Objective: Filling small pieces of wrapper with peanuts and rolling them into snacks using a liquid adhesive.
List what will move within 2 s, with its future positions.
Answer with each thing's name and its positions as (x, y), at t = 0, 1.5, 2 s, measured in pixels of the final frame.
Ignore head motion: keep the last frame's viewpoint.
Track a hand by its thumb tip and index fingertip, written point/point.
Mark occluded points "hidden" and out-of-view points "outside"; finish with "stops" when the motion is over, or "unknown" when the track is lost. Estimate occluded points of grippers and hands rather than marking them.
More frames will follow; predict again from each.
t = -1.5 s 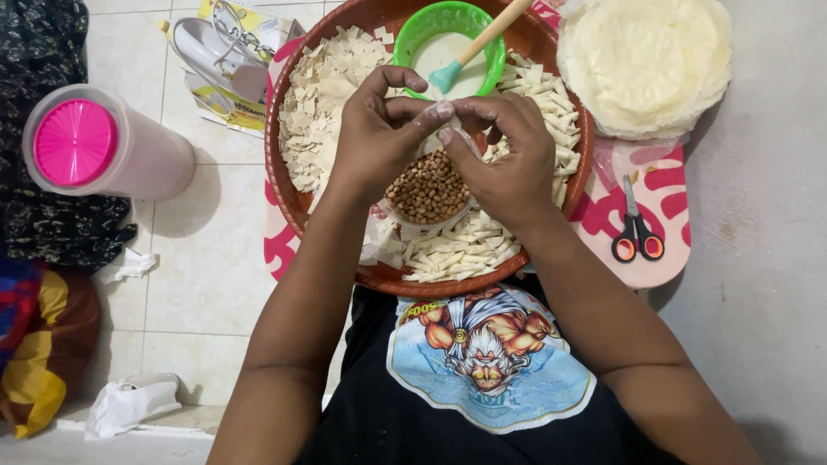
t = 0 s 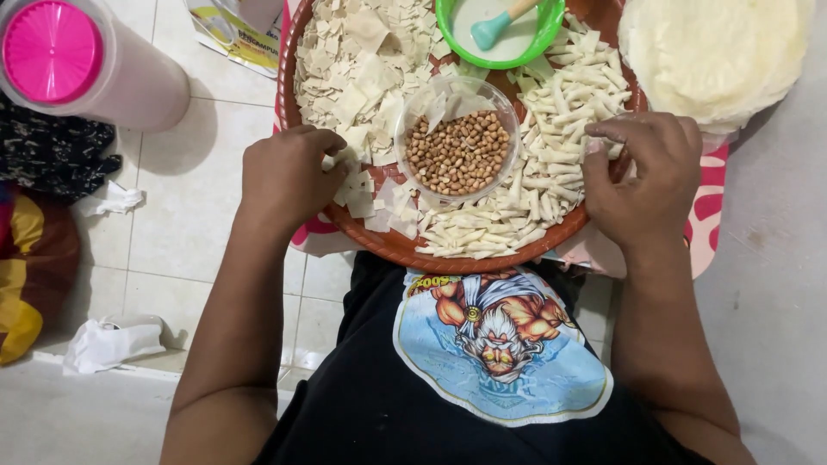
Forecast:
thin square wrapper piece: (341, 160) (407, 86) (432, 64)
left hand: (334, 169)/(331, 153) (394, 87)/(389, 82) (416, 78)/(407, 74)
right hand: (597, 145)/(599, 129) (463, 150)/(465, 137) (464, 142)/(460, 126)

